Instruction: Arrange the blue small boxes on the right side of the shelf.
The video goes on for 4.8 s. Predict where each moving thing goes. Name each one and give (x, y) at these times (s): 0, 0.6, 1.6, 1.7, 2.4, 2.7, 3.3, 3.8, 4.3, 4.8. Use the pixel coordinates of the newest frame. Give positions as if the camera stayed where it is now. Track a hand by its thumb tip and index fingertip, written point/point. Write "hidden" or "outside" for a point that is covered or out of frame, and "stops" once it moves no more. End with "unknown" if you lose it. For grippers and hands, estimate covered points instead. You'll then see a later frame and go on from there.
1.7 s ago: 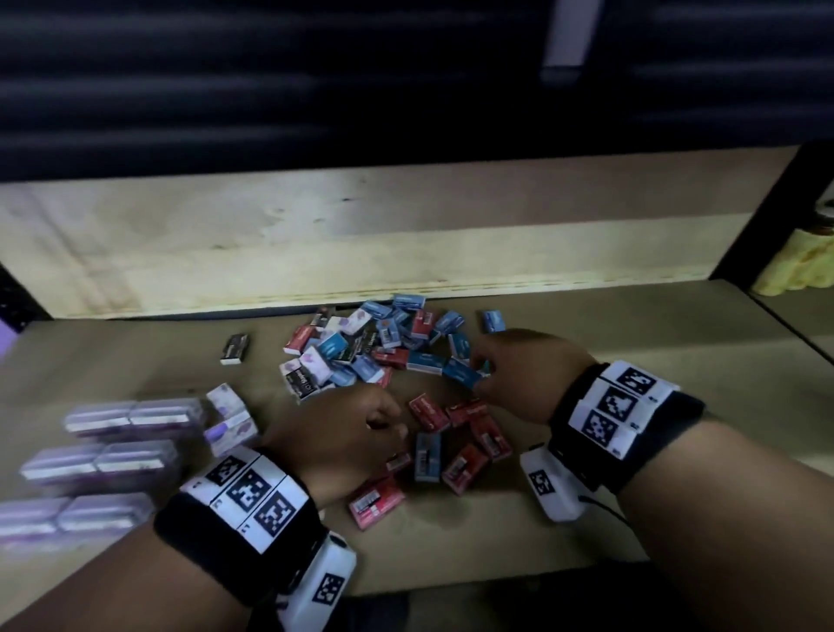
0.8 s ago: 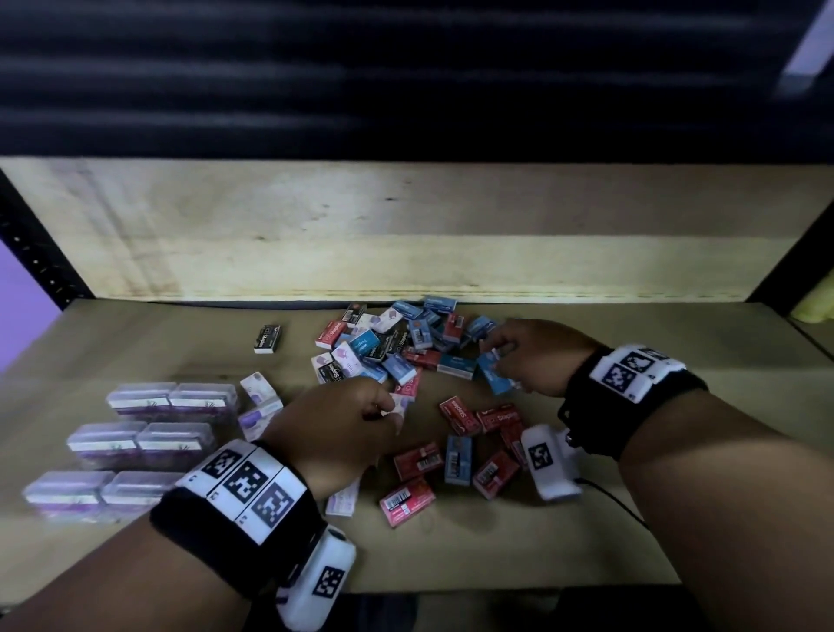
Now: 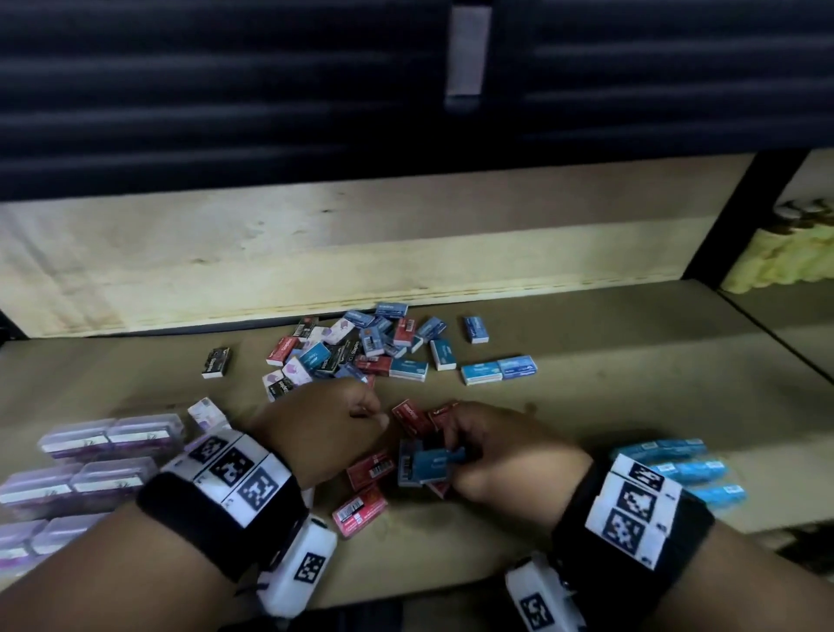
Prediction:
light blue staple box: (434, 464) (451, 495) (556, 432) (599, 413) (668, 410) (657, 416) (669, 414) stops
light blue staple box: (408, 370) (408, 370) (417, 367) (447, 359) (623, 414) (626, 418) stops
left hand: (386, 414)/(376, 417) (415, 380)/(417, 370) (407, 369)/(401, 367) (439, 363)/(436, 359) (612, 414)/(614, 403) (612, 420)/(619, 406) (621, 459)/(611, 442) (636, 447)/(637, 434) (645, 475)/(631, 458) (654, 470)/(643, 460)
right hand: (454, 483)/(443, 445) (457, 503)/(434, 453) (566, 452)/(544, 406) (605, 429)/(594, 400) (691, 407)/(664, 399) (688, 421)/(657, 410) (695, 440)/(668, 427) (712, 433)/(683, 424) (713, 465)/(691, 452) (717, 461)/(695, 451)

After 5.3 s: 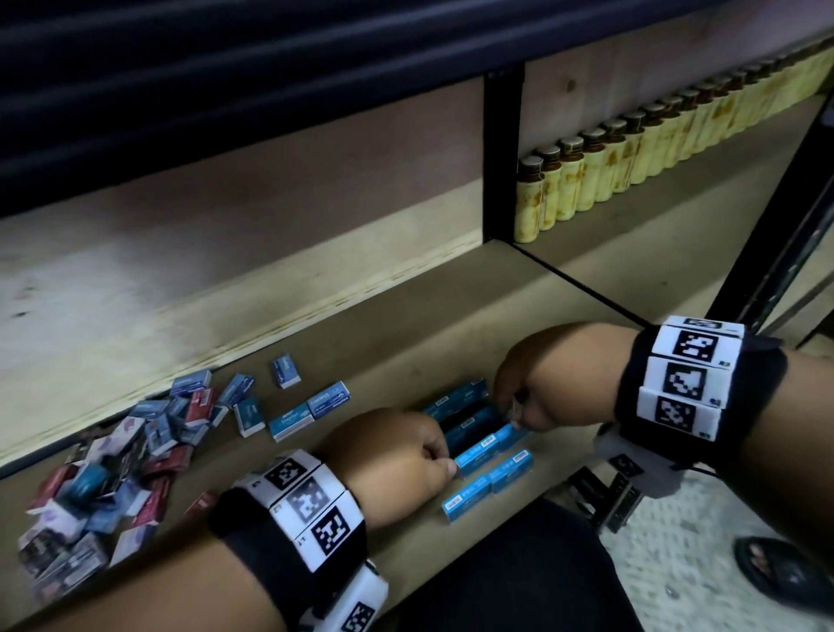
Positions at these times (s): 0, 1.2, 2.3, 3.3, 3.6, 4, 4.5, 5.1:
light blue staple box: (291, 421) (291, 421) (293, 421) (246, 515) (260, 529) (275, 522) (275, 516) (282, 495)
light blue staple box: (249, 416) (249, 416) (249, 416) (249, 416) (249, 416) (249, 416) (250, 414) (182, 463)
left hand: (457, 462)/(444, 450) (466, 468)/(448, 448) (71, 573)/(72, 580) (140, 551)/(151, 534) (210, 462)/(221, 448) (255, 420)/(237, 404) (248, 425)/(229, 411) (197, 459)/(212, 463)
right hand: (510, 421)/(490, 409) (514, 429)/(492, 409) (295, 416)/(304, 403) (250, 523)/(257, 501) (263, 533)/(272, 513) (278, 531)/(289, 505) (282, 522)/(289, 494) (291, 501)/(295, 475)

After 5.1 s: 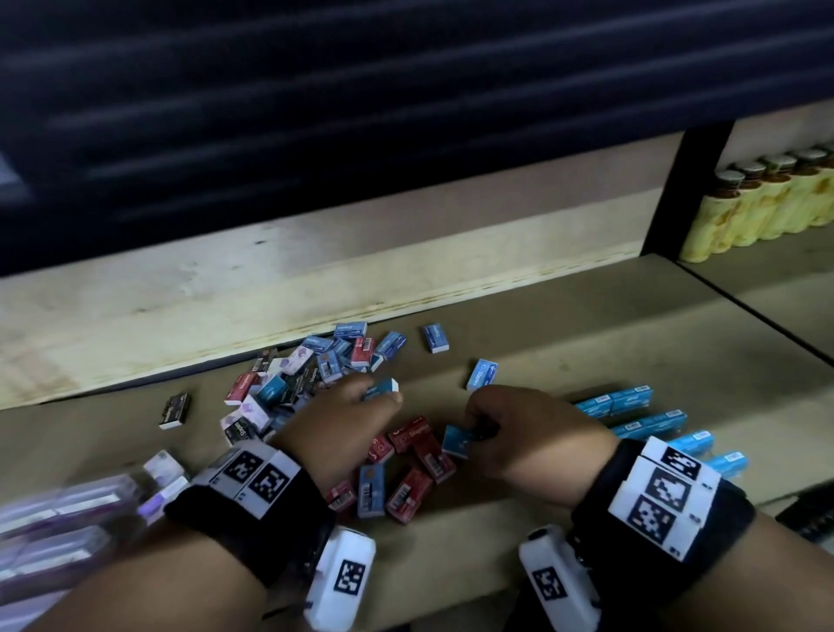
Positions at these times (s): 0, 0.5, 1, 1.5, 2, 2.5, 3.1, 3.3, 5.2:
light blue staple box: (459, 442) (496, 409) (617, 362) (622, 360) (619, 369) (617, 378) stops
light blue staple box: (380, 390) (415, 410) (506, 415) (564, 387) (581, 387) stops
left hand: (401, 389)/(395, 398) (398, 408)/(414, 406) (496, 414)/(502, 400) (557, 385)/(553, 385) (572, 387)/(561, 382) (571, 377)/(556, 383) (426, 436)/(422, 436) (370, 450)/(372, 444) (74, 494)/(72, 488)
right hand: (471, 448)/(472, 428) (505, 411)/(516, 405) (628, 369)/(629, 357) (635, 358)/(624, 353) unknown

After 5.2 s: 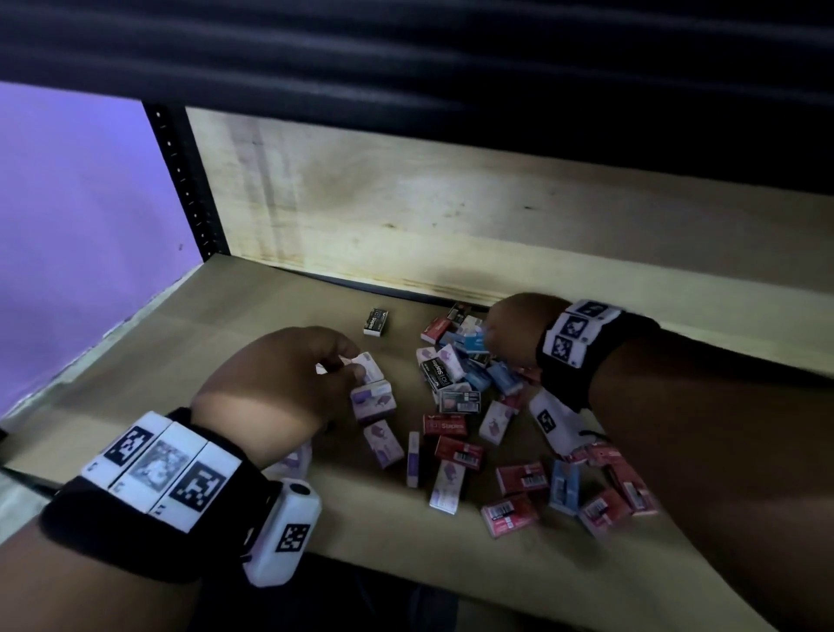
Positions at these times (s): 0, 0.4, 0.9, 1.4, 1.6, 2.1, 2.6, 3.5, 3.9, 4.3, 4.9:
light blue staple box: (474, 344) (572, 369) (605, 467) (600, 506) (603, 503) (644, 493) (672, 494) (685, 491) (701, 480) (766, 458) (772, 483)
light blue staple box: hidden hidden hidden hidden hidden hidden hidden (575, 353) (610, 350) (624, 441) (672, 470)
red staple box: (563, 347) (563, 347) (563, 347) (563, 347) (563, 347) (563, 347) (602, 376) (602, 411) stops
left hand: (359, 366)/(357, 360) (437, 408)/(448, 394) (475, 387)/(469, 356) (463, 370)/(446, 364) (455, 367)/(439, 358) (569, 356)/(543, 340) (587, 376)/(574, 372) (571, 371)/(550, 347) (607, 381)/(592, 332) (614, 459)/(613, 431) (660, 468)/(660, 446)
right hand: (489, 335)/(504, 344) (589, 373)/(591, 386) (632, 474)/(607, 456) (624, 519)/(601, 492) (627, 516)/(605, 491) (663, 506)/(638, 481) (690, 505)/(661, 481) (708, 506)/(670, 472) (714, 486)/(691, 475) (782, 464)/(745, 461) (787, 475)/(756, 464)

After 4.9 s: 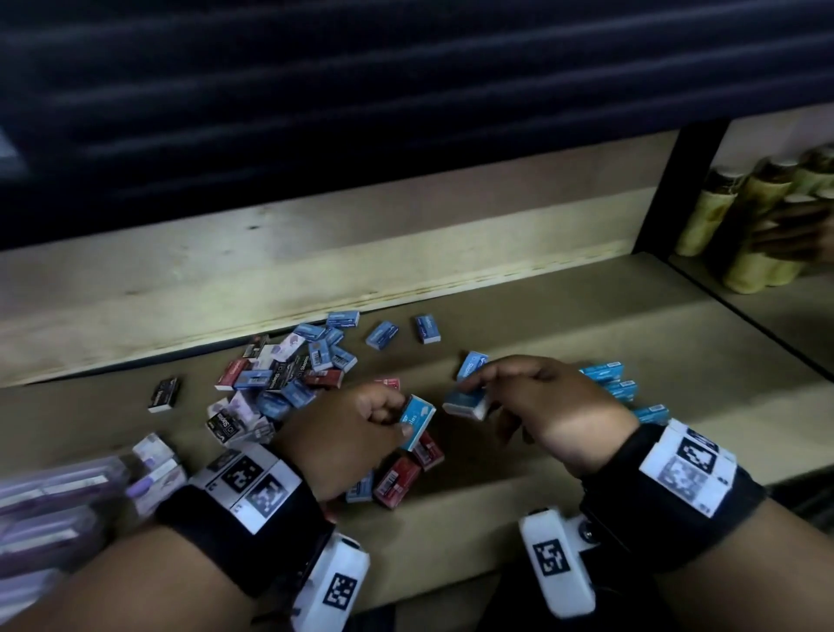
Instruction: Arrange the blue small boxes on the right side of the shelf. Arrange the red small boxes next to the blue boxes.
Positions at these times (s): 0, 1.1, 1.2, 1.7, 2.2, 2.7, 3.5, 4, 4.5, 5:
light blue staple box: (467, 401) (583, 334) (597, 331) (584, 346) (583, 353) stops
light blue staple box: (416, 422) (489, 401) (505, 388) (543, 369) (561, 363) (547, 369) stops
red staple box: (426, 451) (426, 451) (426, 451) (426, 451) (426, 451) (426, 451) (426, 451) (417, 442) (458, 438) (470, 451)
red staple box: (397, 481) (397, 481) (397, 481) (397, 481) (397, 481) (397, 481) (397, 481) (393, 483) (406, 489) (419, 499)
left hand: (411, 424)/(414, 402) (476, 401)/(478, 393) (494, 388)/(495, 379) (536, 365)/(537, 362) (542, 363)/(540, 357) (490, 366)/(489, 366) (358, 499)/(369, 462) (371, 504)/(385, 473) (397, 499)/(412, 462) (400, 491)/(433, 466)
right hand: (491, 385)/(463, 389) (586, 348)/(573, 329) (601, 342)/(586, 327) (592, 335)/(569, 333) (592, 347)/(575, 341) (549, 334)/(532, 324) (405, 488)/(407, 442) (395, 480)/(407, 434) (465, 464)/(449, 422) (495, 469)/(473, 442)

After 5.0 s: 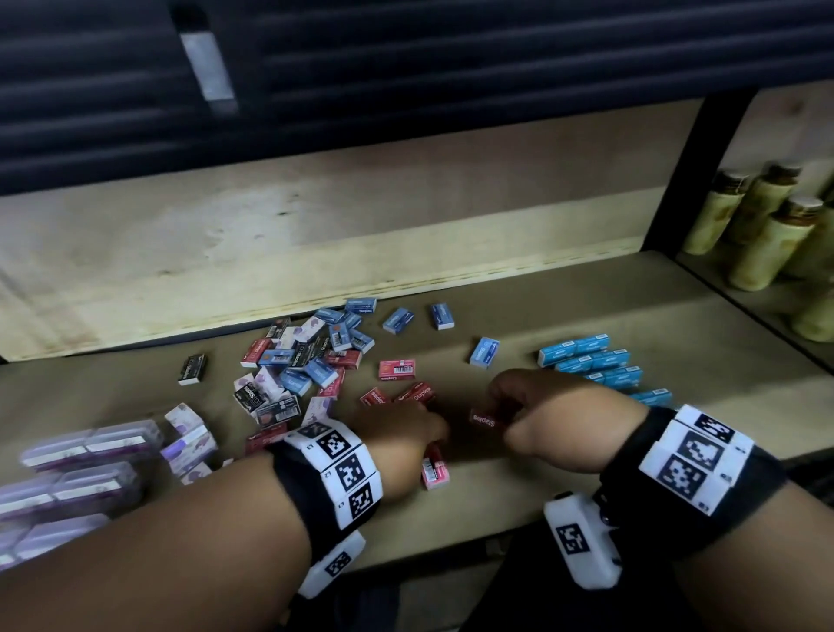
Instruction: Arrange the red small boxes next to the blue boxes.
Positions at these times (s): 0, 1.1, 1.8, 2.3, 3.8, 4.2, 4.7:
red staple box: (485, 420) (524, 466) (535, 467) stops
red staple box: (434, 468) (478, 475) (500, 477) (492, 481) stops
red staple box: (414, 394) (414, 394) (414, 394) (414, 394) (410, 396) (396, 414) (424, 433)
left hand: (417, 458)/(448, 437) (472, 465)/(465, 464) (498, 475)/(484, 463) (396, 445)/(403, 424) (332, 494)/(327, 447) (339, 507)/(325, 464) (333, 491)/(357, 460)
right hand: (507, 434)/(488, 411) (532, 457)/(522, 454) (549, 456)/(528, 452) (487, 399)/(466, 384) (416, 397)/(424, 379) (400, 414)/(412, 400) (434, 442)/(436, 413)

